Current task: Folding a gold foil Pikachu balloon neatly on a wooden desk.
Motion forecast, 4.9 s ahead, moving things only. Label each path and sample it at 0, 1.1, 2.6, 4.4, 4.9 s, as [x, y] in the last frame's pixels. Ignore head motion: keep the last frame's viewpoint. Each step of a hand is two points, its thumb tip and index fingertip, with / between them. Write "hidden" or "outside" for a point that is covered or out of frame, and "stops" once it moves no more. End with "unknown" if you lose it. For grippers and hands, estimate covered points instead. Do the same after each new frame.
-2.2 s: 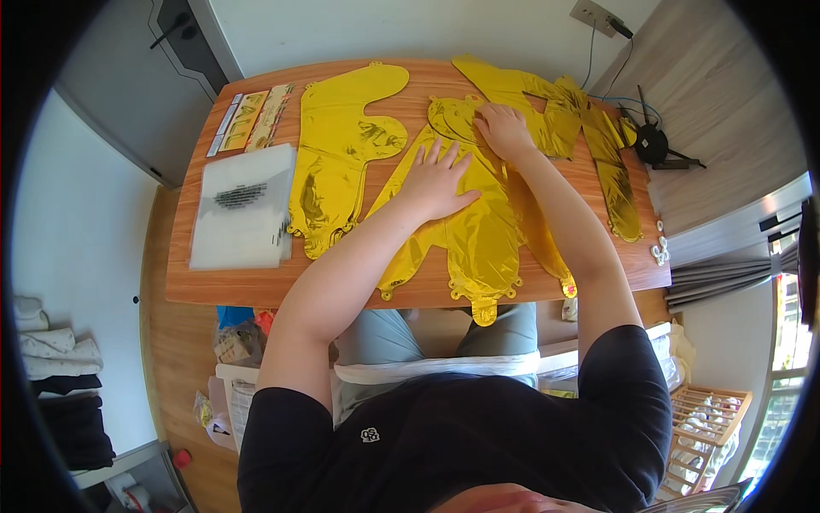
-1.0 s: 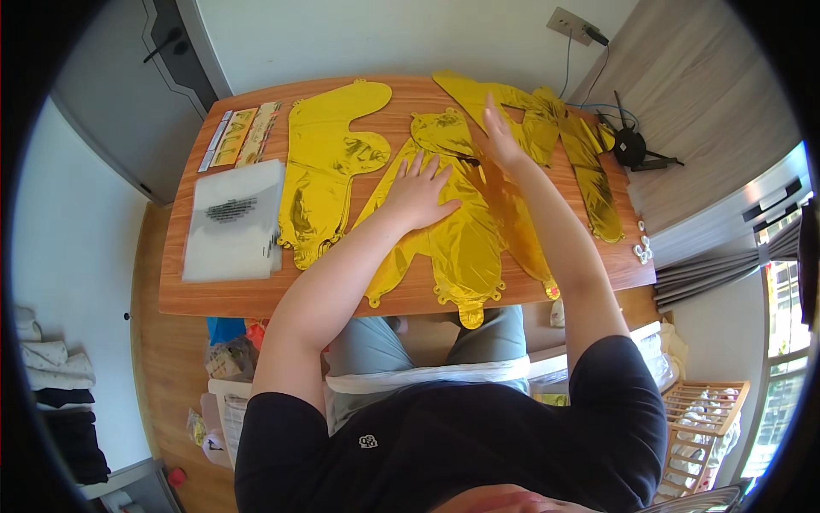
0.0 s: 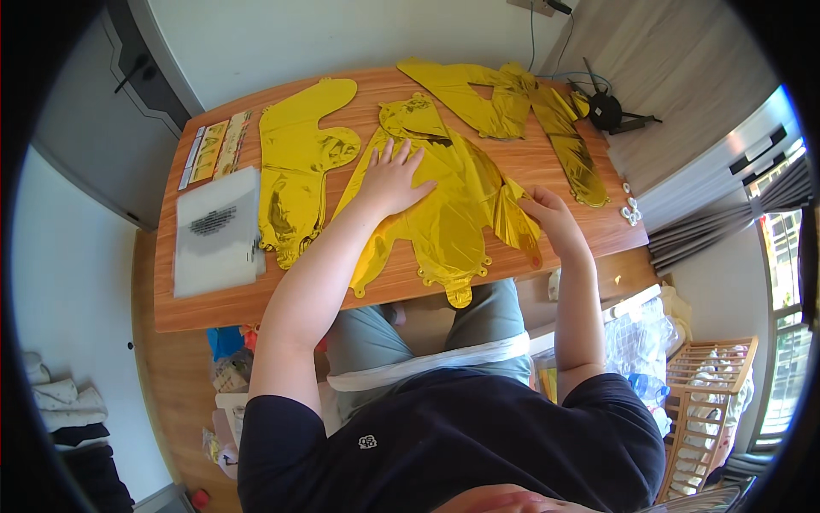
right hand: [519, 201]/[514, 198] [456, 171]/[450, 150] [446, 174]/[447, 149] [440, 183]/[447, 149] [437, 189]/[448, 149]

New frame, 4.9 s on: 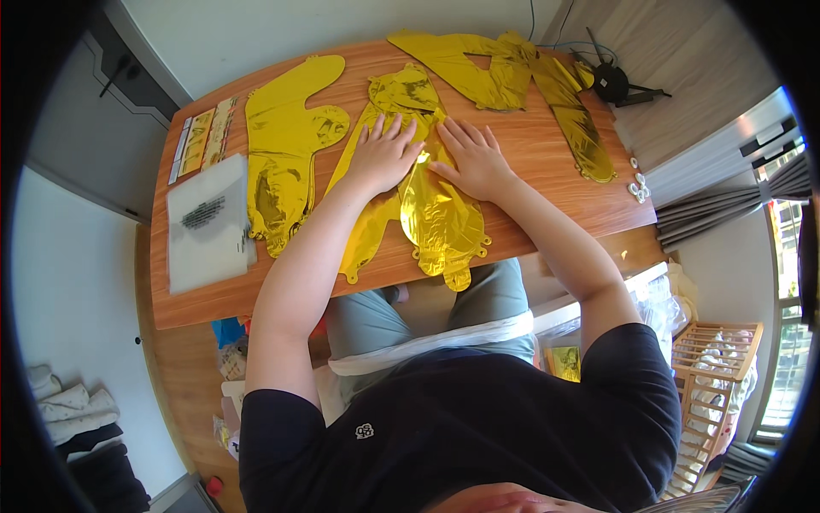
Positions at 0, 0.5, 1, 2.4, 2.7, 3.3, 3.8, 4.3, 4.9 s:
gold foil Pikachu balloon: [425, 180] [415, 176] [405, 174] stops
left hand: [420, 151]/[410, 117] [391, 102]/[406, 79] [423, 105]/[417, 81] [400, 79]/[389, 63] [423, 111]/[433, 94] [427, 115]/[430, 102] [428, 112]/[433, 99] [429, 112]/[432, 99] [428, 106]/[432, 98]

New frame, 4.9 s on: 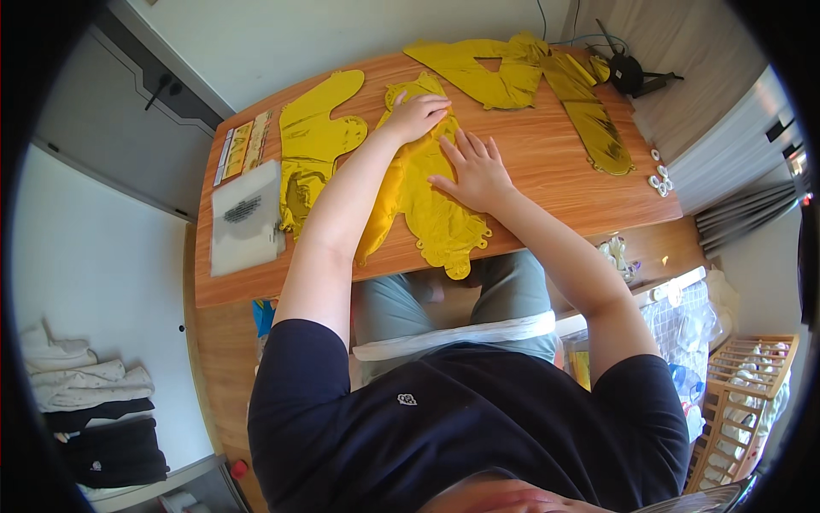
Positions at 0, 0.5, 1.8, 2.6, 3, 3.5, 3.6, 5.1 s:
left hand: [443, 111]/[449, 103] [439, 110]/[443, 93] [447, 128]/[451, 108] unknown
right hand: [433, 178]/[446, 136] [436, 177]/[450, 136] [482, 184]/[474, 158] [485, 179]/[475, 159] [481, 184]/[475, 157] [481, 195]/[474, 159] [478, 188]/[472, 159] [447, 153]/[457, 130]

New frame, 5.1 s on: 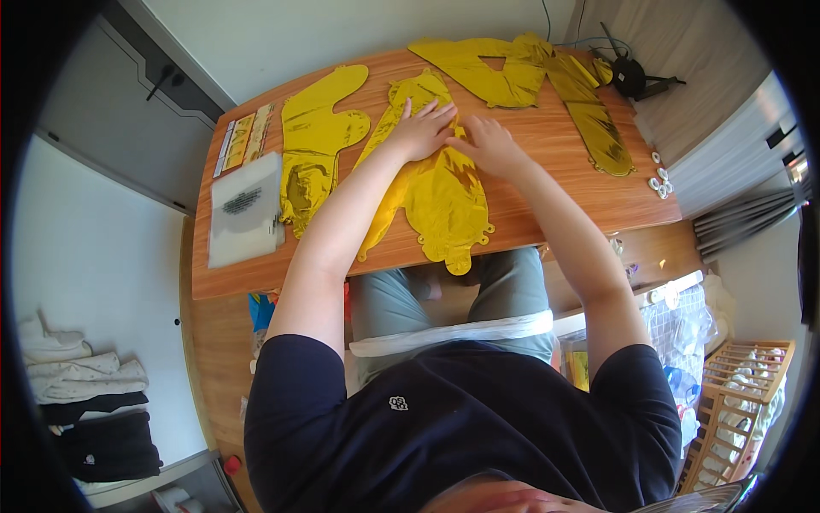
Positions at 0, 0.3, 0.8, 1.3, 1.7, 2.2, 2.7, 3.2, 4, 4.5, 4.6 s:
gold foil Pikachu balloon: [434, 173] [432, 174] [433, 174] [424, 171] [413, 175] [417, 179] [421, 174] [427, 172] stops
right hand: [448, 150]/[458, 127] [431, 157]/[448, 118] [432, 161]/[450, 118] stops

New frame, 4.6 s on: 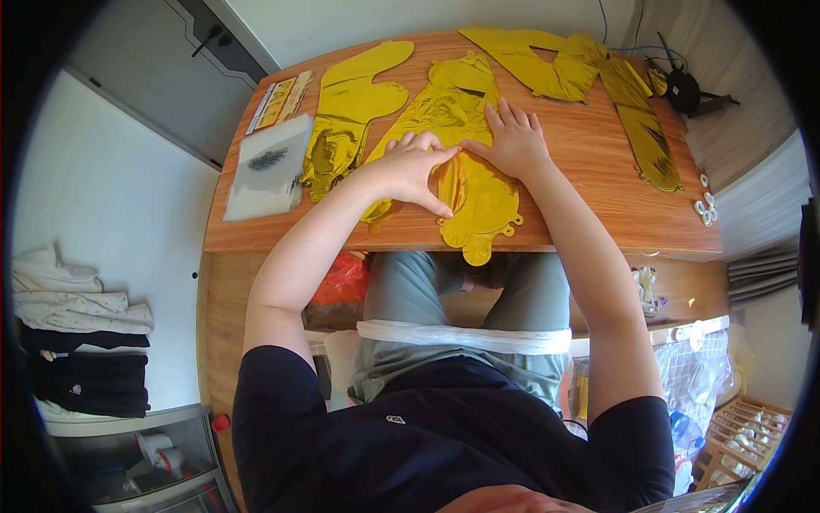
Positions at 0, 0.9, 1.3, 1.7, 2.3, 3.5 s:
gold foil Pikachu balloon: [465, 158] [464, 159] [460, 158] [453, 151] stops
left hand: [443, 221]/[454, 150] [442, 222]/[452, 153] [443, 212]/[448, 144] [386, 186]/[368, 165] [403, 193]/[387, 166] [360, 118]/[368, 121]

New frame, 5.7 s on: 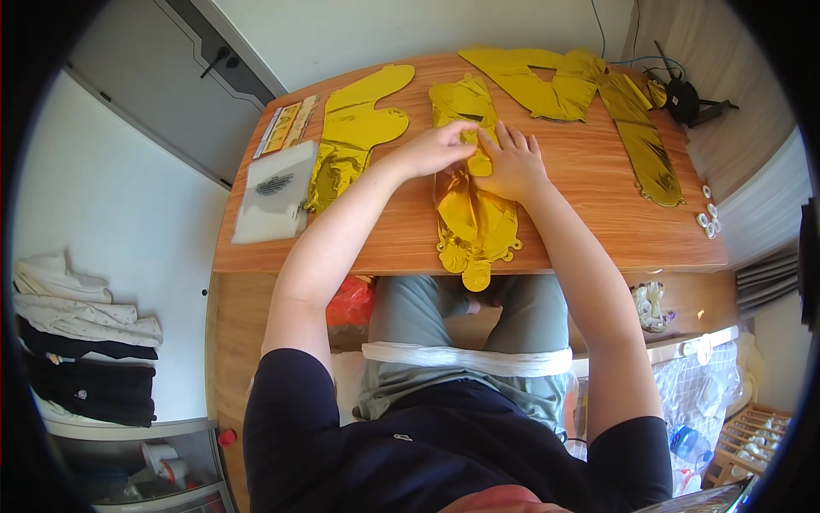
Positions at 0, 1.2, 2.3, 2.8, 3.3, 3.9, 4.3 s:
left hand: [467, 163]/[480, 134] [469, 168]/[468, 141] [472, 171]/[473, 140] [476, 186]/[474, 144] [476, 189]/[473, 144] [463, 182]/[473, 139] [425, 126]/[432, 109]
right hand: [473, 180]/[482, 130] [486, 174]/[490, 129] [506, 175]/[493, 142] [512, 169]/[498, 140] [500, 146]/[495, 137] [468, 222]/[448, 213] [464, 224]/[445, 212]

